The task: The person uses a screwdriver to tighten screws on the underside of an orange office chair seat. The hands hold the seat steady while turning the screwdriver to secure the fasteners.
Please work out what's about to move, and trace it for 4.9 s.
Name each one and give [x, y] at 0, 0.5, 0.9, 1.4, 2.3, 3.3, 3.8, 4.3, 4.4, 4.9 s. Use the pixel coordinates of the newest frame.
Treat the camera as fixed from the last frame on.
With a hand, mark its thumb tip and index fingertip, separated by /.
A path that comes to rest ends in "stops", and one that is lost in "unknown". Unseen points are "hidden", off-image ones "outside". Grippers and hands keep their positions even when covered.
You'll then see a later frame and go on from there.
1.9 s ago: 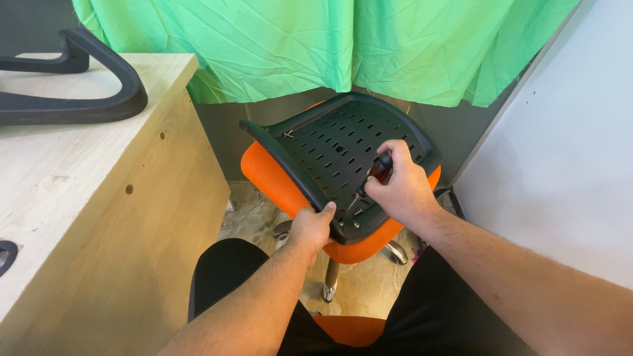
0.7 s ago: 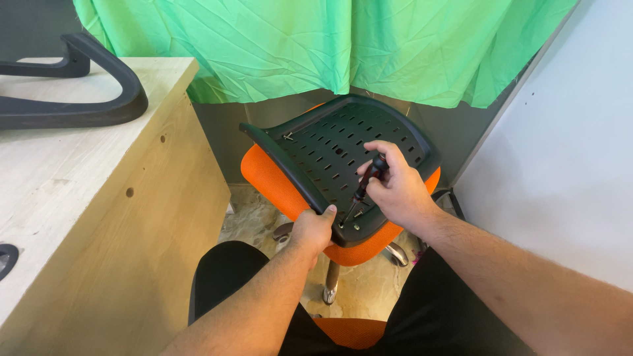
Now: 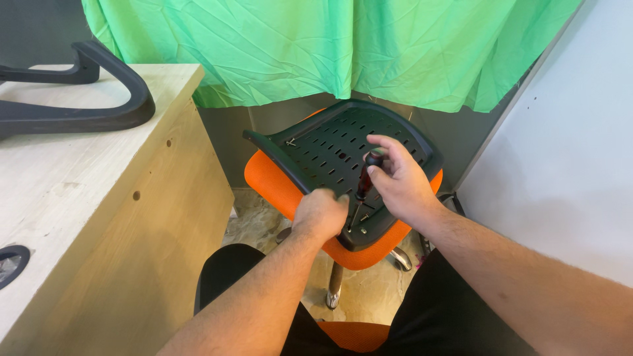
left hand: [346, 198]/[338, 213] [366, 199]/[356, 186] [365, 199]/[359, 187] [364, 199]/[366, 192] [358, 191]/[366, 192] [359, 195]/[364, 191] stops
right hand: [370, 170]/[368, 143] [369, 161]/[360, 149] [371, 159]/[364, 142] [372, 157]/[360, 147] [375, 161]/[359, 150] [375, 158]/[361, 149] [375, 160]/[364, 142] [369, 164]/[362, 154] [374, 157]/[365, 142] [370, 160]/[361, 147]

